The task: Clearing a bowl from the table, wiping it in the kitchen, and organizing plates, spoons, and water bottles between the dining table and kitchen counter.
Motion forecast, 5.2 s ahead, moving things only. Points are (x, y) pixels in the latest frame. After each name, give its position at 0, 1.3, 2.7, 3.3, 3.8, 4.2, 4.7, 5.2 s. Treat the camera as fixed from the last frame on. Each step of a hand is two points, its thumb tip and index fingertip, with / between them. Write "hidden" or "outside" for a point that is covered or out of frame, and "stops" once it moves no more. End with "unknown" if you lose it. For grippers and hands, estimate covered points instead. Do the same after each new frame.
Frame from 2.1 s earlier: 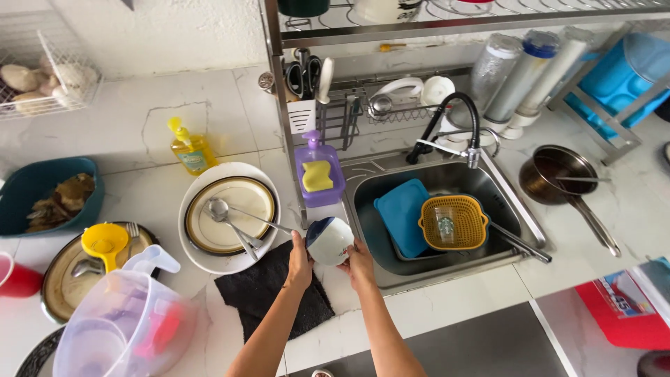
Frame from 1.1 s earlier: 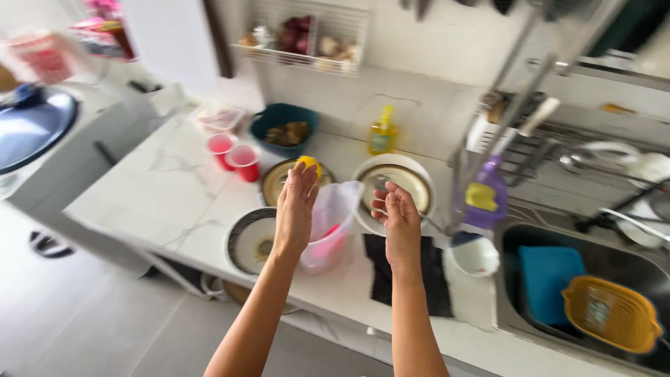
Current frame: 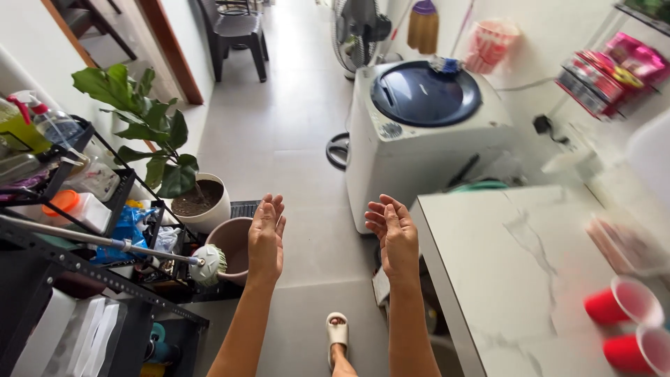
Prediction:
left hand: (267, 206)/(270, 196) (212, 31)/(211, 37) outside outside outside outside outside outside
right hand: (390, 206)/(380, 197) (267, 29)/(262, 30) outside outside outside outside outside outside

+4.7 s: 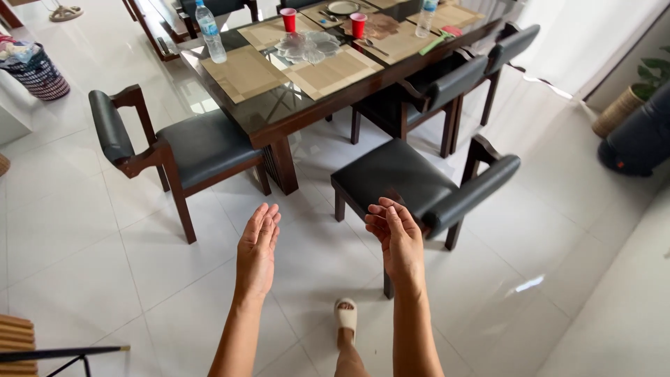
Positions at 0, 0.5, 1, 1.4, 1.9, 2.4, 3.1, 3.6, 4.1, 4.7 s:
red plastic cup: (358, 25) (358, 25) (358, 25) (358, 25) (358, 25) (358, 25) (360, 29) (360, 32) (344, 14) outside
metal spoon: (375, 47) (375, 47) (375, 47) (375, 47) (375, 47) (375, 47) (372, 50) (371, 67) (366, 40) (294, 5)
left hand: (266, 219)/(266, 204) (277, 95)/(276, 94) (278, 48)/(279, 48) (278, 16)/(281, 20) (275, 19)/(277, 22) outside (358, 37)/(348, 31) (368, 40)/(352, 25) (351, 19)/(334, 7) (278, 2)/outside
right hand: (392, 208)/(382, 200) (361, 84)/(353, 83) (352, 47)/(346, 46) (342, 18)/(338, 18) (333, 8)/(330, 8) outside (374, 45)/(375, 49) (374, 69)/(378, 69) (364, 39)/(365, 41) (291, 4)/(292, 8)

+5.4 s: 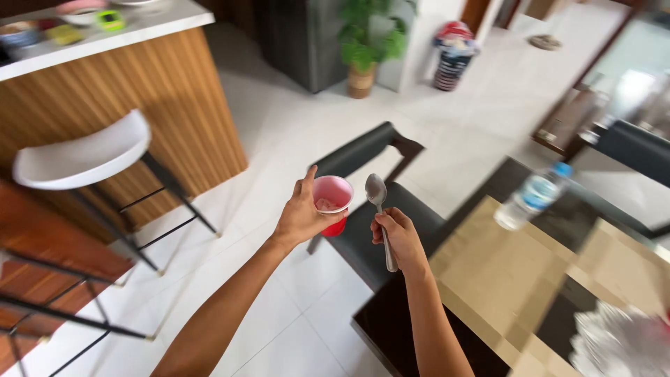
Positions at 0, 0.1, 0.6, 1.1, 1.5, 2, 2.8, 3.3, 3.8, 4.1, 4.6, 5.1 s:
red plastic cup: (332, 203) (297, 199) (180, 181) (104, 124) (39, 113) outside outside outside outside outside outside hidden
metal spoon: (382, 221) (346, 213) (223, 172) (150, 114) (97, 101) outside outside outside outside outside (69, 33) (200, 53)
left hand: (346, 215)/(310, 165) (311, 209)/(267, 164) (185, 175)/(131, 151) (105, 104)/(46, 89) (32, 87)/outside outside outside outside outside outside (43, 16)/(39, 15) (201, 42)/(215, 54)
right hand: (379, 213)/(376, 218) (343, 205)/(340, 210) (216, 168)/(218, 173) (142, 107)/(139, 111) (88, 96)/(91, 100) outside outside outside outside outside (65, 33)/(61, 32) (197, 51)/(195, 50)

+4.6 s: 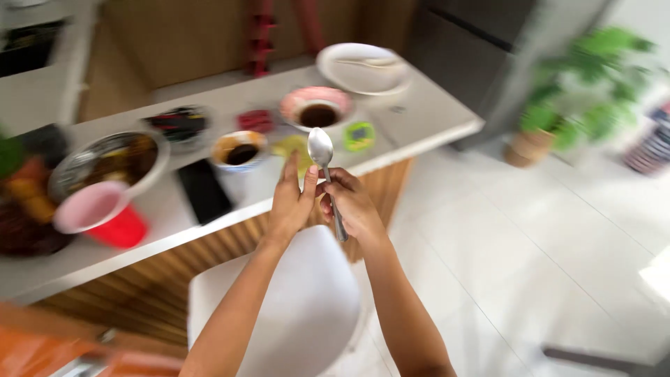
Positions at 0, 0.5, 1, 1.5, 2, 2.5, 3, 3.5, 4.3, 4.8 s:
metal spoon: (328, 180) (581, 274) outside outside outside outside outside outside outside outside
left hand: (314, 168)/(295, 151) (583, 250)/(593, 265) outside outside outside outside outside outside outside outside
right hand: (326, 183)/(318, 178) (585, 277)/(569, 265) outside outside outside outside outside outside outside outside

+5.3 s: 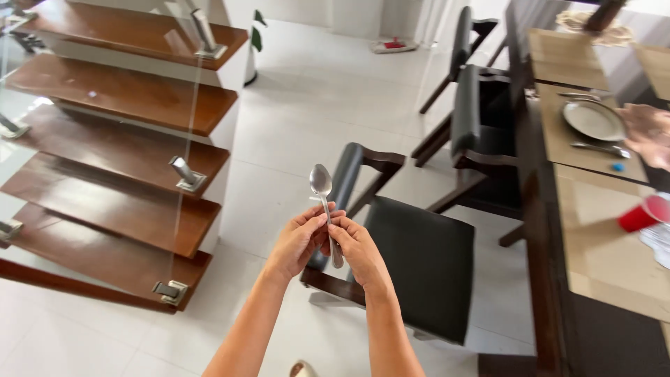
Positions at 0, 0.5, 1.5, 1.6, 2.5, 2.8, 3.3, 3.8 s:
metal spoon: (327, 214) (250, 150) (315, 41) (328, 37) (446, 15) (479, 16) (543, 17) (585, 51)
left hand: (321, 215)/(333, 207) (248, 152)/(259, 147) (313, 40)/(323, 44) (325, 35)/(335, 39) (444, 10)/(453, 15) (477, 15)/(484, 19) (541, 16)/(547, 20) (586, 50)/(586, 56)
right hand: (331, 222)/(320, 229) (254, 161)/(246, 165) (312, 49)/(305, 49) (324, 45)/(318, 46) (442, 24)/(436, 29) (470, 24)/(463, 29) (526, 27)/(520, 30) (600, 59)/(594, 60)

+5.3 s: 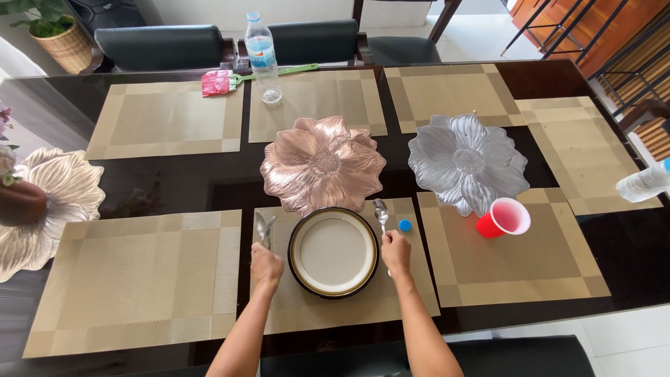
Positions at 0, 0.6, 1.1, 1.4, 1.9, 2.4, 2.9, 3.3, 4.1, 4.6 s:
metal spoon: (261, 230) (284, 232) (282, 243) (292, 239) (322, 338) outside outside hidden hidden hidden
cream plate with dark gold rim: (333, 252) (331, 249) (333, 259) (351, 262) outside outside hidden hidden hidden hidden
metal spoon: (383, 225) (344, 248) (349, 263) (369, 266) outside outside hidden hidden hidden hidden
metal fork: (269, 231) (289, 236) (289, 248) (299, 242) (337, 333) outside outside hidden hidden hidden
left hand: (271, 253)/(263, 251) (300, 248)/(284, 248) (298, 262)/(291, 264) (309, 258)/(302, 260) (349, 360)/(345, 354) outside outside unknown
right hand: (383, 233)/(384, 233) (345, 255)/(348, 257) (369, 250)/(374, 253) (394, 251)/(399, 256) outside outside unknown

